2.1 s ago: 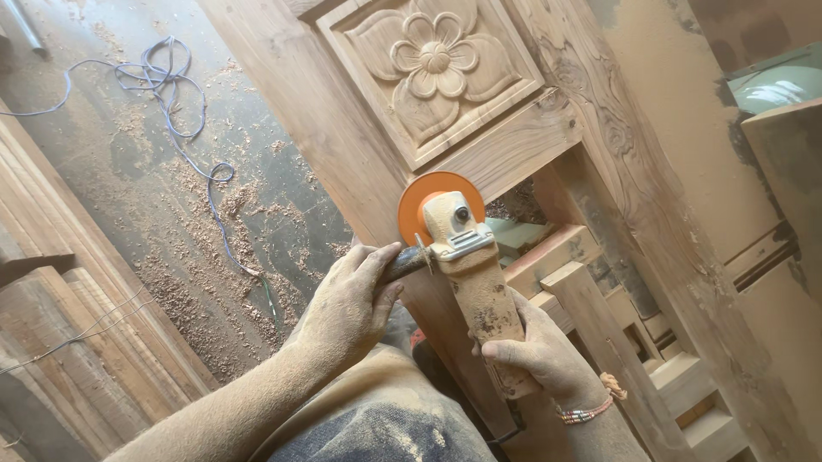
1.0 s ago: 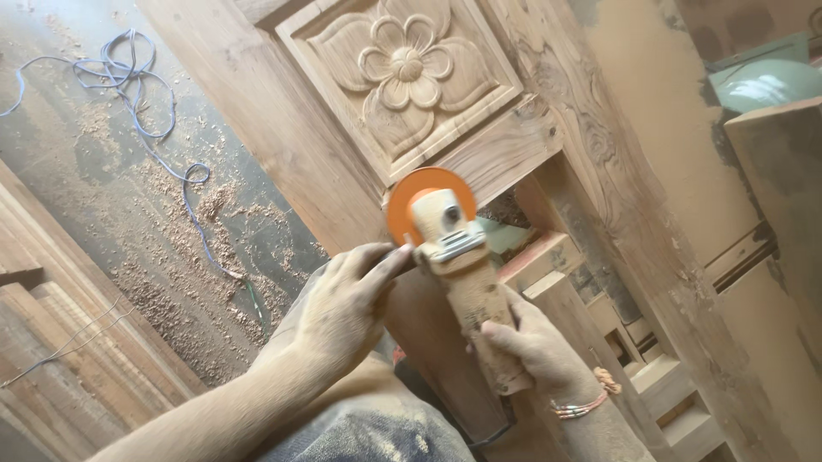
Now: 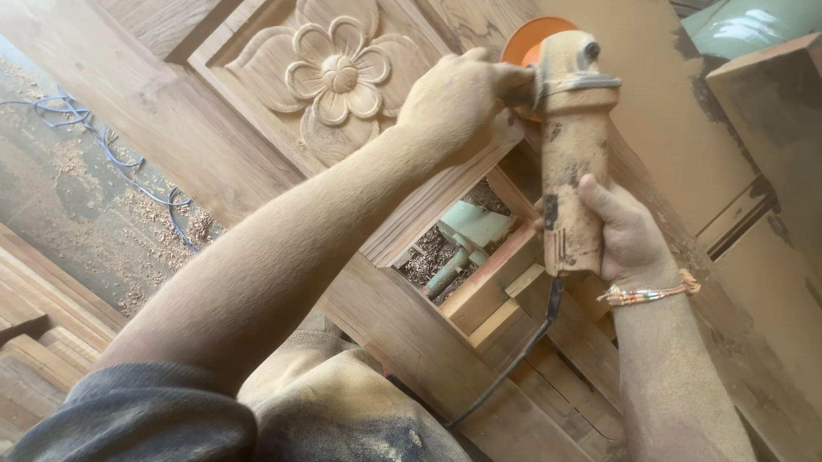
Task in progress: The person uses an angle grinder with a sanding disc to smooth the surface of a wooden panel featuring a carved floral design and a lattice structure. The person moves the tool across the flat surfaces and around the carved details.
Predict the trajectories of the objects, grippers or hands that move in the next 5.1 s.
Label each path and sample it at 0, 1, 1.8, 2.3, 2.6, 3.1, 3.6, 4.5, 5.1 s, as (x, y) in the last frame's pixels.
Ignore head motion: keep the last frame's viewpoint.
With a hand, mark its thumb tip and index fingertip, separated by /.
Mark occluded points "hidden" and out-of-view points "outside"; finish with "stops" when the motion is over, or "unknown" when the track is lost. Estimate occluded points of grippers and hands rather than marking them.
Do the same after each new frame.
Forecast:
angle grinder with orange sanding disc: (574, 135) (574, 130) (502, 224) (577, 225) (641, 315) (705, 367) (585, 192) (689, 280) (735, 410)
left hand: (495, 102)/(526, 81) (494, 91)/(522, 90) (421, 190)/(448, 172) (556, 155)/(550, 158) (617, 246)/(632, 249) (689, 331)/(714, 299) (556, 163)/(558, 146) (679, 213)/(674, 215) (746, 381)/(756, 357)
right hand: (590, 176)/(556, 178) (586, 173)/(555, 170) (510, 286)/(491, 247) (571, 274)/(533, 253) (628, 358)/(588, 337) (690, 419)/(646, 377) (574, 243)/(538, 228) (677, 330)/(635, 304) (718, 449)/(669, 412)

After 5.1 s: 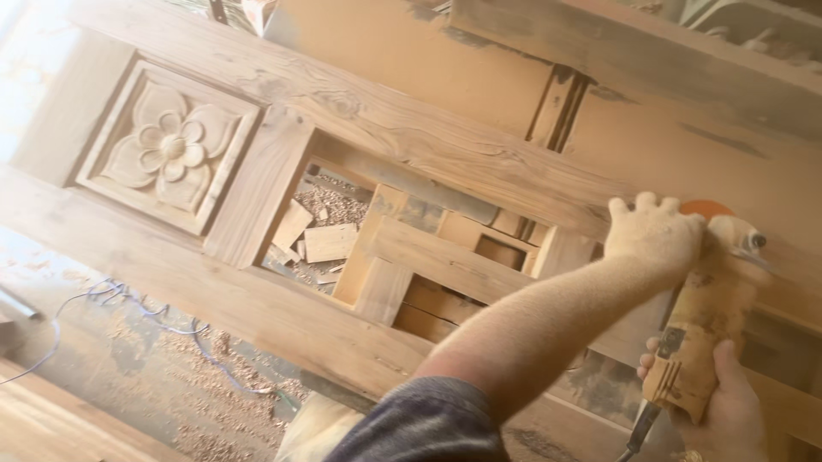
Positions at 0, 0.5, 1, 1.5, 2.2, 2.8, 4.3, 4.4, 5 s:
angle grinder with orange sanding disc: (714, 293) (429, 177) (393, 188) (613, 315) (608, 280) (325, 102) outside outside (495, 228)
left hand: (692, 258)/(693, 231) (387, 142)/(395, 136) (346, 147)/(351, 155) (569, 266)/(574, 258) (546, 233)/(564, 206) (276, 73)/(285, 80) outside outside (446, 187)/(449, 183)
right hand: (731, 342)/(672, 330) (433, 217)/(415, 214) (391, 236)/(380, 223) (618, 372)/(576, 361) (615, 331)/(580, 320) (337, 140)/(327, 154) outside outside/(804, 437) (514, 271)/(483, 259)

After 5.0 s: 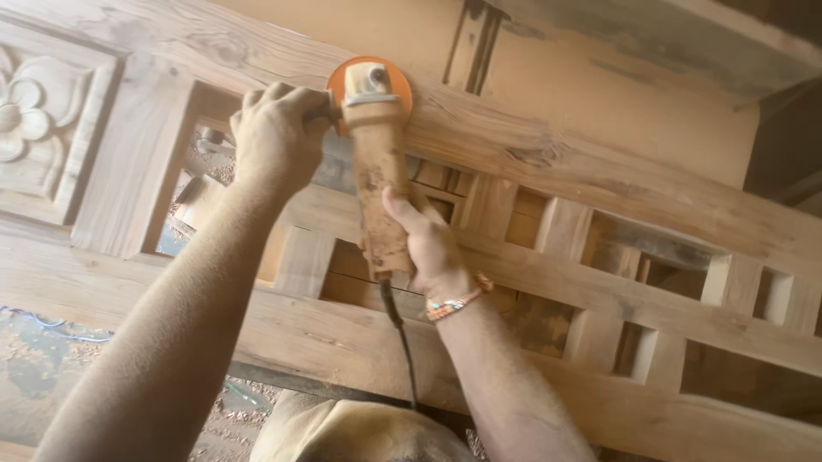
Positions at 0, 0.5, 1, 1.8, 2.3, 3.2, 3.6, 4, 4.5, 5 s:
angle grinder with orange sanding disc: (378, 154) (510, 207) (707, 266) (460, 147) (511, 177) (370, 214) (225, 298) (409, 328) (533, 372) (232, 316)
left hand: (324, 117)/(329, 113) (465, 165)/(472, 171) (675, 244)/(678, 208) (423, 127)/(415, 109) (467, 143)/(465, 134) (313, 191)/(320, 193) (159, 299)/(167, 289) (335, 316)/(353, 303) (485, 356)/(488, 328) (168, 299)/(182, 289)
right hand: (392, 191)/(370, 186) (520, 255)/(484, 254) (727, 313)/(682, 299) (478, 186)/(455, 188) (539, 220)/(502, 223) (400, 258)/(378, 263) (260, 334)/(261, 332) (440, 374)/(421, 361) (553, 414)/(516, 403) (246, 357)/(239, 350)

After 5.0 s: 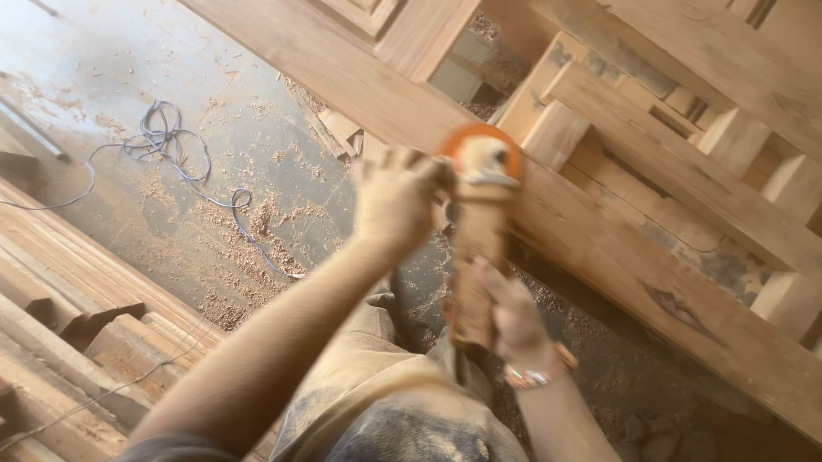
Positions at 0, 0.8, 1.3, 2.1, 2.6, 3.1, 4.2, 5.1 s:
angle grinder with orange sanding disc: (482, 225) (531, 279) (736, 410) (438, 186) (492, 202) (715, 366) (577, 259) (581, 203)
left hand: (430, 189)/(446, 184) (492, 234)/(500, 227) (709, 371)/(729, 346) (393, 140)/(397, 154) (448, 154)/(453, 160) (700, 317)/(698, 301) (512, 236)/(520, 212) (524, 174)/(520, 174)
right hand: (487, 266)/(464, 259) (528, 329)/(492, 323) (739, 455)/(675, 423) (441, 218)/(419, 218) (496, 244)/(467, 229) (718, 407)/(669, 383) (601, 302)/(561, 300) (609, 248)/(565, 257)

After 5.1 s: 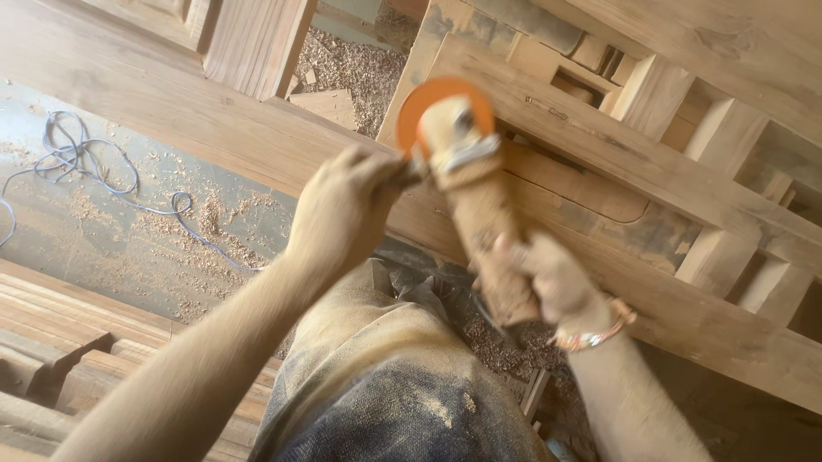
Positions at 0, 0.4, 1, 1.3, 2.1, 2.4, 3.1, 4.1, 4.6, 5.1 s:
angle grinder with orange sanding disc: (474, 196) (459, 236) (494, 170) (392, 231) (700, 360) (652, 354) (446, 200) (688, 269) (741, 303) (651, 361)
left hand: (405, 179)/(408, 176) (392, 237)/(394, 216) (423, 153)/(426, 150) (339, 224)/(338, 211) (666, 328)/(685, 295) (619, 329)/(629, 303) (391, 173)/(392, 155) (656, 222)/(667, 205) (704, 254)/(723, 238) (621, 335)/(637, 305)
right hand: (504, 242)/(477, 248) (490, 286)/(463, 271) (516, 220)/(489, 232) (426, 284)/(407, 259) (702, 391)/(656, 371) (653, 389)/(606, 374) (466, 236)/(439, 240) (692, 309)/(640, 300) (747, 340)/(691, 333) (655, 391)/(605, 376)

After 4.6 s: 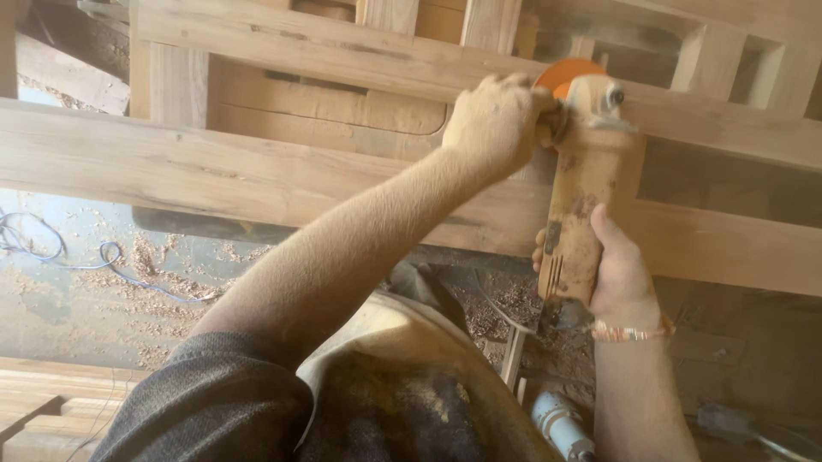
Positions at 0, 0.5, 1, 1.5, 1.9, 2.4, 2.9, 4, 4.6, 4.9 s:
angle grinder with orange sanding disc: (586, 169) (509, 261) (245, 170) (377, 214) (590, 204) (509, 236) (186, 195) (607, 268) (319, 233) (195, 215)
left hand: (530, 130)/(547, 106) (456, 243)/(466, 206) (157, 152)/(166, 150) (314, 196)/(323, 172) (543, 175)/(548, 143) (461, 226)/(464, 180) (114, 181)/(132, 164) (542, 269)/(566, 218) (236, 218)/(257, 190) (114, 200)/(145, 203)
right hand: (603, 207)/(557, 220) (534, 291)/(494, 292) (278, 225)/(280, 217) (397, 262)/(374, 265) (617, 248)/(572, 242) (543, 268)/(501, 268) (188, 234)/(191, 247) (634, 294)/(592, 288) (340, 261)/(327, 269) (195, 250)/(202, 252)

